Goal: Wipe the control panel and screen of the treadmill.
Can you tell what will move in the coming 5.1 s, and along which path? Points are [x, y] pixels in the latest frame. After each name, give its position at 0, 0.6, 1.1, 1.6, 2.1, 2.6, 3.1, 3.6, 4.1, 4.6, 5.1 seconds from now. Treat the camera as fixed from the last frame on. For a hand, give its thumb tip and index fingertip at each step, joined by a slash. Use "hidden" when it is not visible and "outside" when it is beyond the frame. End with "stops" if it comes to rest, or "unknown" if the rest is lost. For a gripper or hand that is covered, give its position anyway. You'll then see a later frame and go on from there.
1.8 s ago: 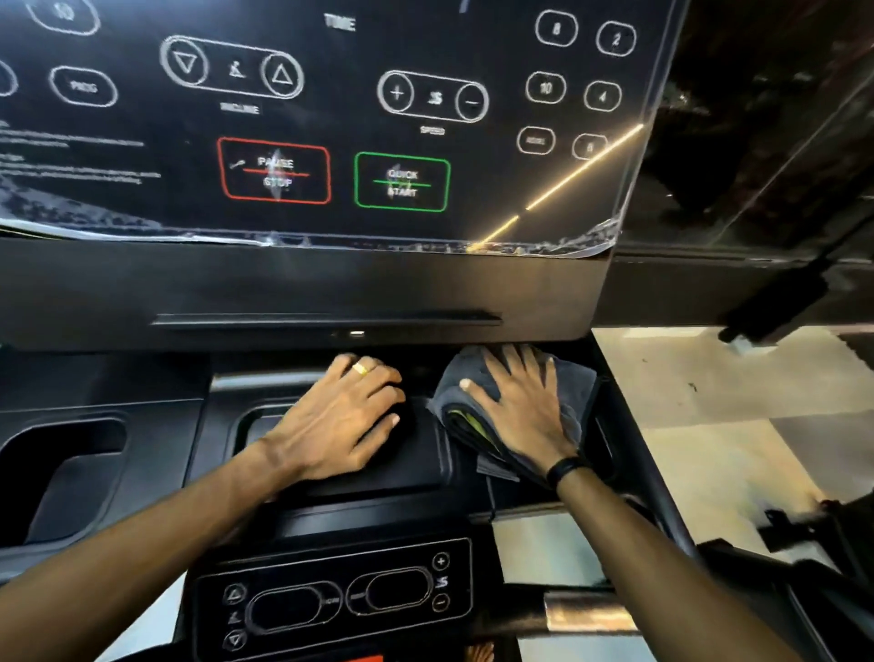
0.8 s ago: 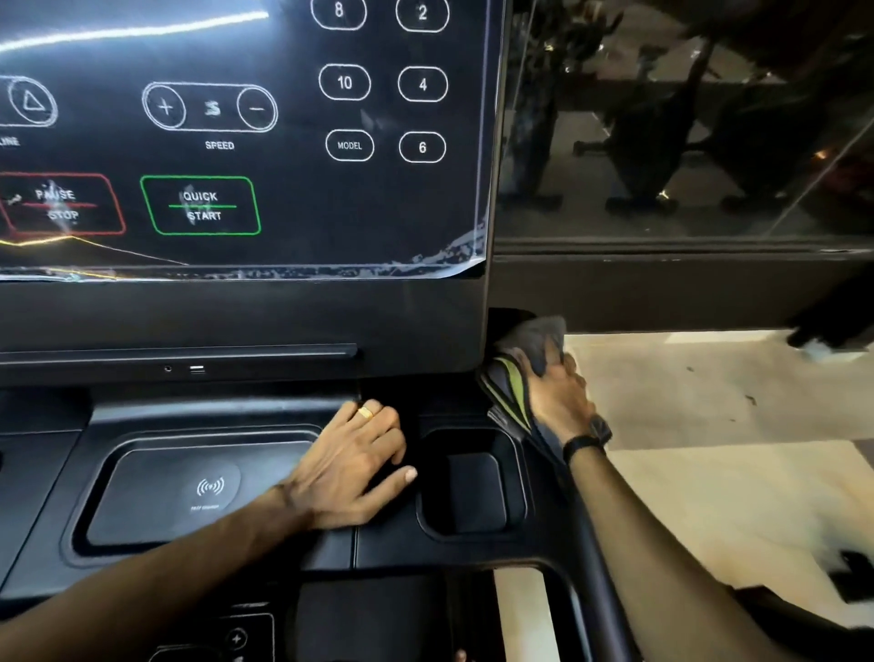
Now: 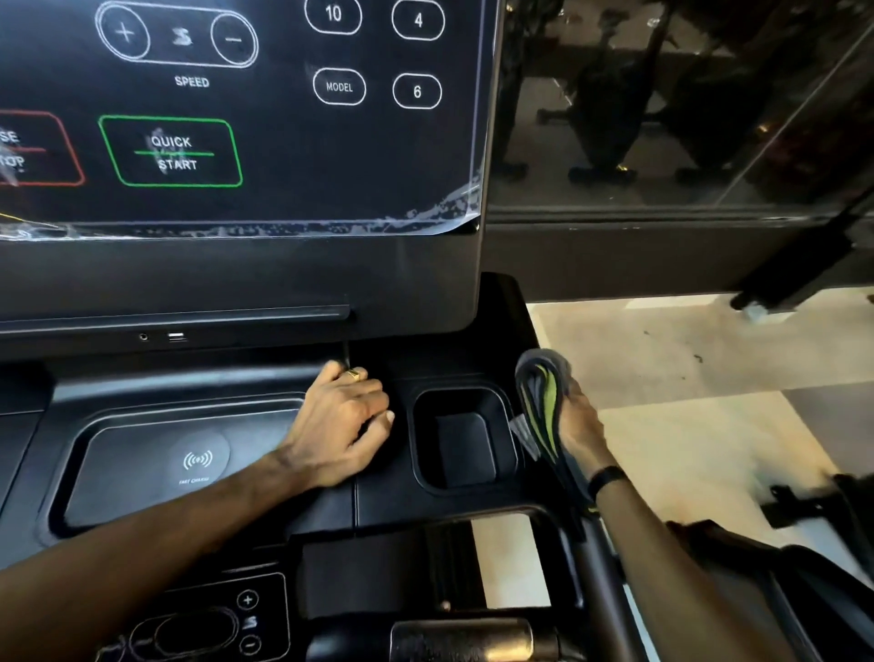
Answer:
gray towel with green lining: [545, 416] [440, 483] [428, 474] [488, 451] [538, 459] [592, 595] [606, 528] [581, 579] [579, 556] outside [384, 637]
left hand: [389, 404]/[362, 425] [376, 391]/[361, 419] [362, 379]/[352, 414] [364, 383]/[352, 416] [383, 413]/[362, 428] [399, 426]/[371, 440] [413, 441]/[382, 448] [412, 436]/[383, 444] [413, 447]/[382, 447] [403, 464]/[379, 462] [411, 507]/[402, 509]
right hand: [555, 385]/[563, 374] [371, 454]/[423, 412] [380, 414]/[436, 420] [463, 394]/[505, 400] [524, 413]/[557, 390] [580, 520]/[615, 541] [611, 511]/[604, 514] [553, 499]/[598, 492] [581, 508]/[603, 495] outside/[453, 597] outside/[337, 574]

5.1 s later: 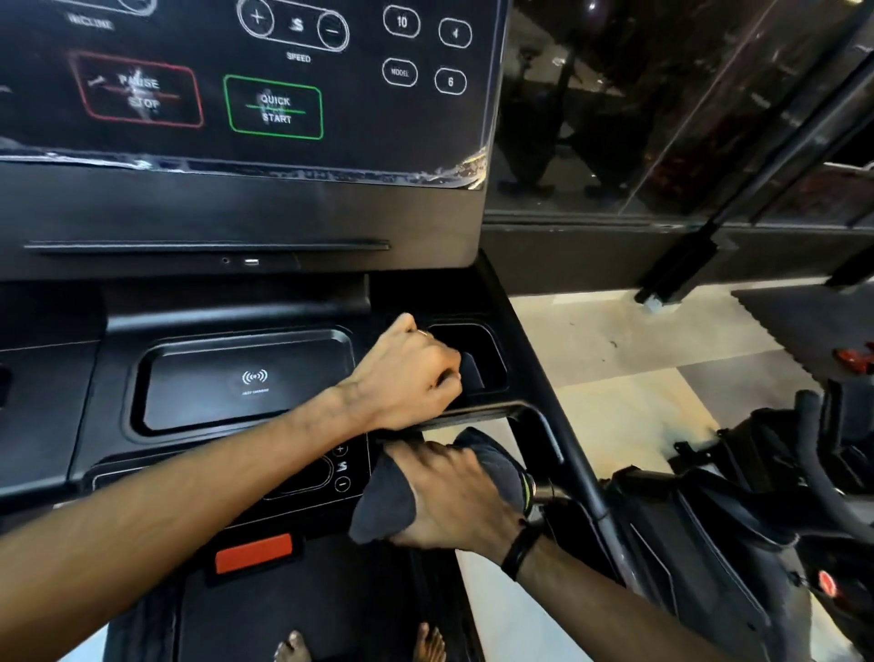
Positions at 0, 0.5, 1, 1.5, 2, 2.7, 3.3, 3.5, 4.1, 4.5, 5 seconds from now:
gray towel with green lining: [430, 487] [502, 485] [508, 483] [460, 484] [323, 499] [17, 584] outside [26, 583] [382, 560] [648, 597] [602, 554]
left hand: [456, 373]/[442, 385] [477, 406]/[461, 420] [450, 463]/[438, 473] [347, 540]/[338, 550] [112, 650]/outside outside outside outside [266, 642]/[268, 641] [549, 587]/[539, 595] [617, 594]/[610, 606]
right hand: [386, 535]/[389, 447] [469, 515]/[462, 453] [460, 503]/[460, 464] [399, 510]/[408, 472] [201, 545]/[272, 421] outside outside outside [332, 571]/[289, 497] [581, 533]/[620, 474] [604, 485]/[595, 475]

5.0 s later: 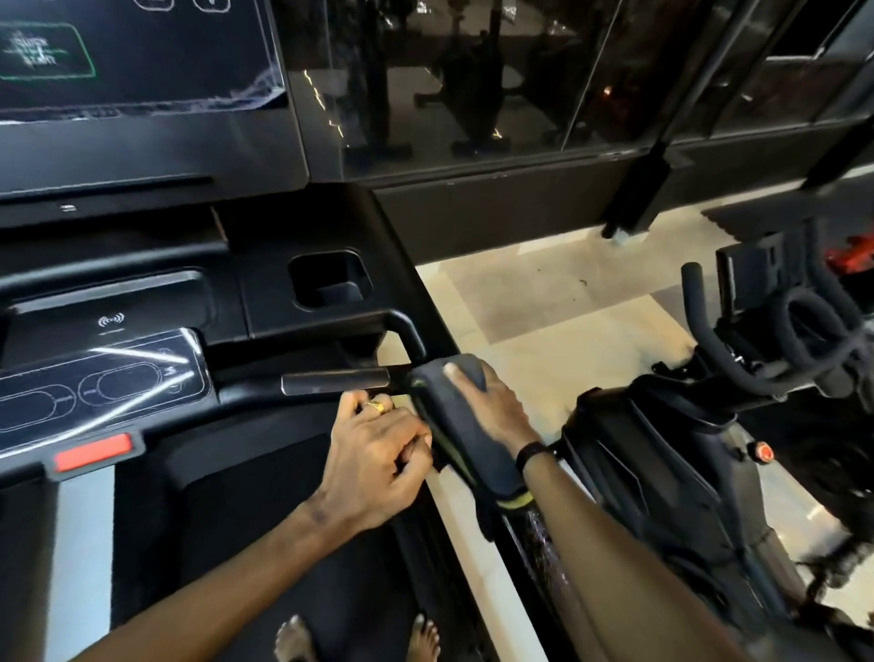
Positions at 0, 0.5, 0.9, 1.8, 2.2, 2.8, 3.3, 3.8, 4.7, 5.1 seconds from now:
gray towel with green lining: [471, 430] [521, 504] [488, 457] [518, 520] [568, 549] [556, 589] outside outside outside outside
left hand: [419, 433]/[420, 446] [442, 396]/[441, 408] [448, 359]/[450, 371] [477, 389]/[476, 399] [514, 418]/[513, 415] [549, 448]/[528, 441] [558, 463]/[546, 448] [607, 523]/[586, 518] stops
right hand: [455, 364]/[471, 367] [525, 432]/[528, 460] [454, 379]/[480, 382] [480, 426]/[516, 442] [573, 525]/[559, 533] [539, 479]/[546, 506] [654, 652]/outside [580, 545]/[583, 576] outside [570, 661]/[617, 660]

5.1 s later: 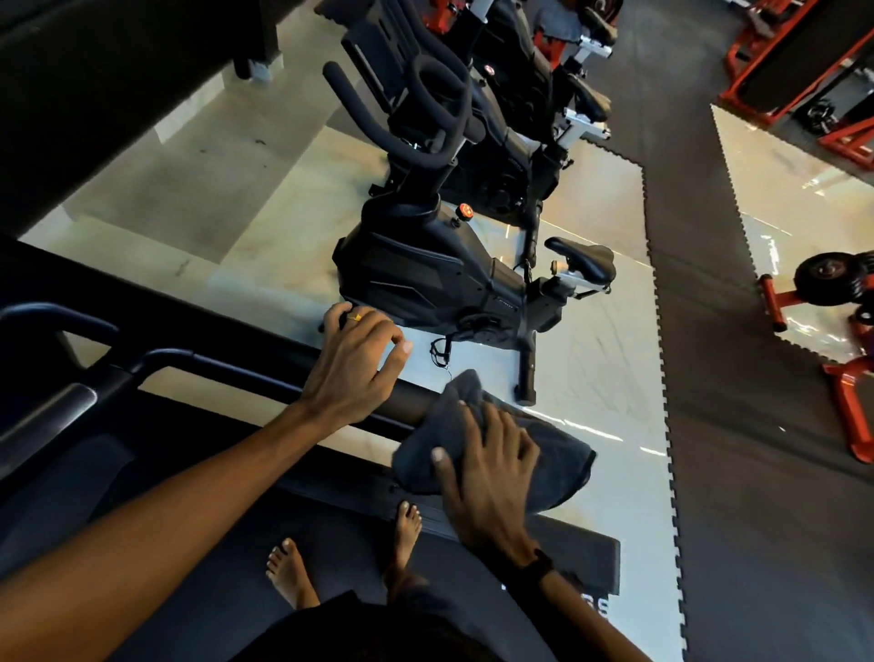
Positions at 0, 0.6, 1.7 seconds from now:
gray towel with green lining: [492, 450] [474, 436] [558, 484]
left hand: [402, 336]/[394, 346] [401, 411]/[401, 419] [558, 456]/[502, 482]
right hand: [442, 442]/[465, 413] [465, 478]/[434, 410] [591, 449]/[568, 431]

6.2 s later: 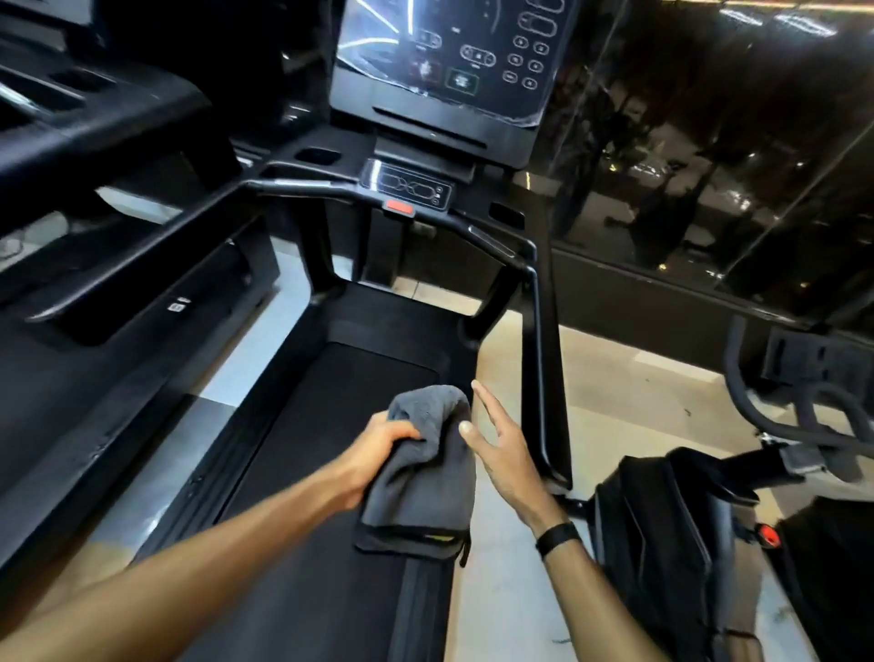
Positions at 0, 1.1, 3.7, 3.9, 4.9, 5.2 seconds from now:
gray towel with green lining: [421, 471] [37, 439] hidden [198, 249] [232, 191] [146, 251]
left hand: [425, 439]/[443, 432] outside/[16, 367] [195, 184]/[205, 191] [215, 175]/[227, 182] [116, 170]/[136, 184] [9, 196]/[39, 211]
right hand: [457, 425]/[471, 385] [2, 415]/[47, 396] unknown

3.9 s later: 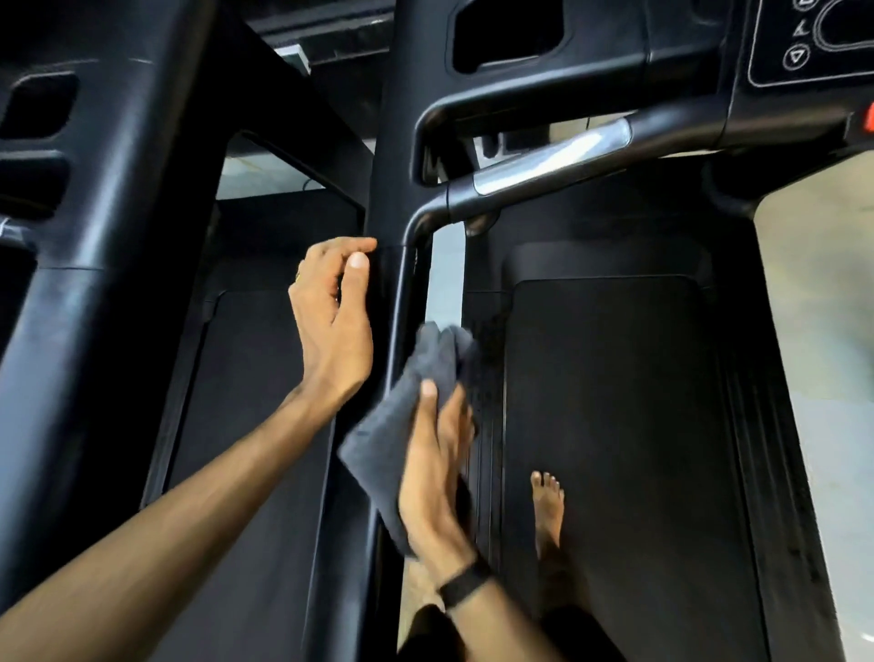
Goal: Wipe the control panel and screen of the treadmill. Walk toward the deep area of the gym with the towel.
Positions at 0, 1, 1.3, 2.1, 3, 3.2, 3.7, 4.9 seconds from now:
gray towel with green lining: [407, 434] [382, 242] [342, 509] [353, 514] outside hidden hidden hidden
left hand: [355, 261]/[380, 254] [193, 382]/[238, 368] [79, 645]/[148, 598] outside unknown
right hand: [416, 341]/[438, 326] [318, 294]/[332, 284] [275, 598]/[299, 561] [248, 535]/[288, 506] unknown

